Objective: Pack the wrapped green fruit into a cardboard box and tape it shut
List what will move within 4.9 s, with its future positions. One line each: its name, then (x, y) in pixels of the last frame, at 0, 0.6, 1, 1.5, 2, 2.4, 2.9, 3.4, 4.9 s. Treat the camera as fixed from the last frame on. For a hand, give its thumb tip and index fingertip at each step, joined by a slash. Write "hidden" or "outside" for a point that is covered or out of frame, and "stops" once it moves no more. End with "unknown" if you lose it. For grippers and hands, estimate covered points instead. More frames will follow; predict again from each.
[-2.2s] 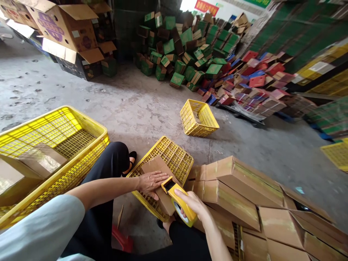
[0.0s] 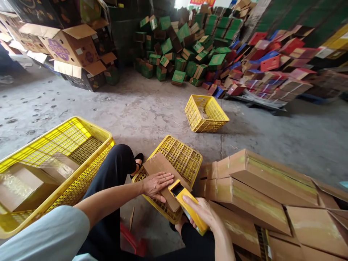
yellow tape dispenser: (188, 207) (189, 207) (189, 209) (192, 214) (193, 215) (197, 220) (196, 222) (200, 226) (212, 243)
right hand: (184, 197)/(187, 209) (185, 196)/(188, 209) (185, 201)/(189, 210) (188, 202)/(192, 217) (188, 203)/(192, 216) (193, 208)/(197, 224) (192, 211)/(196, 224) (198, 215)/(200, 226) (208, 229)/(208, 239)

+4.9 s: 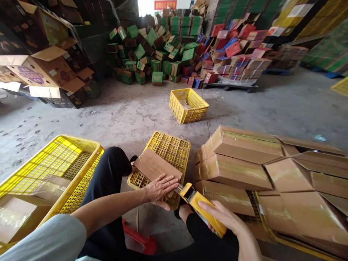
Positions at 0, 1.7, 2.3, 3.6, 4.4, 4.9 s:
yellow tape dispenser: (202, 209) (196, 199) (199, 192) (159, 173) (149, 162) (154, 160)
small brown cardboard box: (158, 171) (157, 170) (155, 171) (142, 165) stops
left hand: (169, 209)/(178, 184) (171, 210)/(178, 184) (181, 205)/(183, 189) (148, 151)/(149, 162) (139, 136)/(138, 146) (133, 134)/(133, 146)
right hand: (196, 198)/(200, 207) (186, 187)/(193, 200) (204, 184)/(204, 198) (158, 166)/(166, 177) (145, 154)/(153, 164) (148, 153)/(157, 163)

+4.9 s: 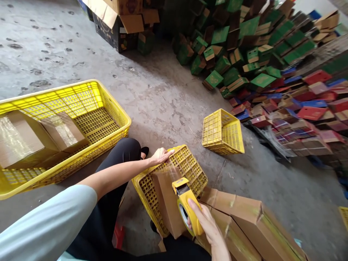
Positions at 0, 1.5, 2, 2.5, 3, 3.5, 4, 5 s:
yellow tape dispenser: (188, 207) (184, 208) (184, 208) (185, 209) (185, 211) (187, 216) (185, 214) (188, 226)
small brown cardboard box: (170, 199) (170, 201) (172, 202) (172, 204) (173, 206) (175, 205) (174, 205) (175, 209)
left hand: (176, 150)/(167, 163) (170, 161)/(164, 172) (171, 162)/(171, 168) (172, 167)/(174, 167) (167, 192)/(177, 179) (165, 196)/(176, 178) (164, 206)/(180, 186) (164, 211)/(179, 188)
right hand: (187, 198)/(186, 209) (183, 198)/(183, 208) (184, 198)/(184, 210) (185, 200)/(184, 211) (185, 200)/(185, 212) (185, 204)/(186, 216) (184, 204)/(185, 216) (187, 215)/(186, 228)

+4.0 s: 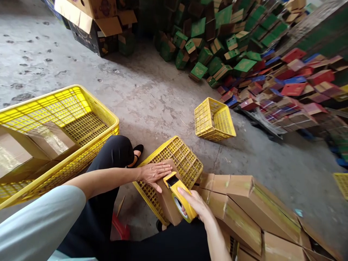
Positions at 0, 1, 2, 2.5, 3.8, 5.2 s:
yellow tape dispenser: (180, 196) (184, 207) (189, 222) (187, 221) (198, 242) (200, 252)
small brown cardboard box: (170, 191) (171, 195) (173, 197) (170, 196) (172, 196) (173, 199)
left hand: (160, 193)/(173, 172) (161, 198)/(173, 175) (161, 209)/(175, 188) (162, 215)/(178, 195) (167, 221)/(181, 200) (170, 239)/(188, 218)
right hand: (178, 187)/(180, 198) (181, 197)/(182, 209) (186, 215)/(187, 228) (184, 217)/(186, 230) (195, 232)/(195, 245) (198, 243)/(199, 252)

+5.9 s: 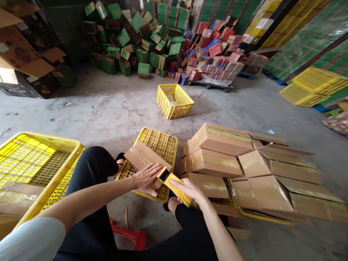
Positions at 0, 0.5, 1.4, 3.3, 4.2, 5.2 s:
yellow tape dispenser: (175, 186) (180, 190) (187, 198) (182, 192) (158, 172) (160, 176)
small brown cardboard box: (147, 163) (147, 162) (150, 164) (151, 166) (143, 170) (139, 170)
left hand: (156, 192)/(163, 169) (156, 193)/(163, 170) (159, 195)/(168, 174) (140, 147)/(137, 148) (127, 147)/(135, 144) (134, 169)/(145, 158)
right hand: (169, 179)/(174, 189) (176, 184)/(179, 193) (182, 189)/(184, 197) (176, 186)/(182, 197) (150, 165)/(161, 177) (153, 166)/(163, 179)

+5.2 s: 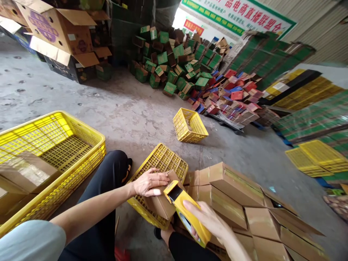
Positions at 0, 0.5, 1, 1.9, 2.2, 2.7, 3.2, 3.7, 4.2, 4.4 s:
yellow tape dispenser: (188, 212) (193, 221) (195, 225) (200, 233) (198, 229) (201, 236) (200, 236) (198, 244) (185, 227) (188, 222)
small brown cardboard box: (163, 194) (164, 193) (166, 192) (170, 194) (169, 192) (169, 193) (170, 192) (169, 194) (163, 189) (165, 194)
left hand: (160, 193)/(169, 184) (160, 204)/(172, 186) (157, 208)/(173, 188) (166, 221)/(178, 199) (163, 216)/(177, 197) (168, 221)/(179, 201) (166, 223)/(182, 202) (168, 222)/(182, 200) (162, 172)/(165, 164) (159, 167)/(161, 167)
right hand: (184, 199)/(188, 215) (187, 206)/(192, 222) unknown

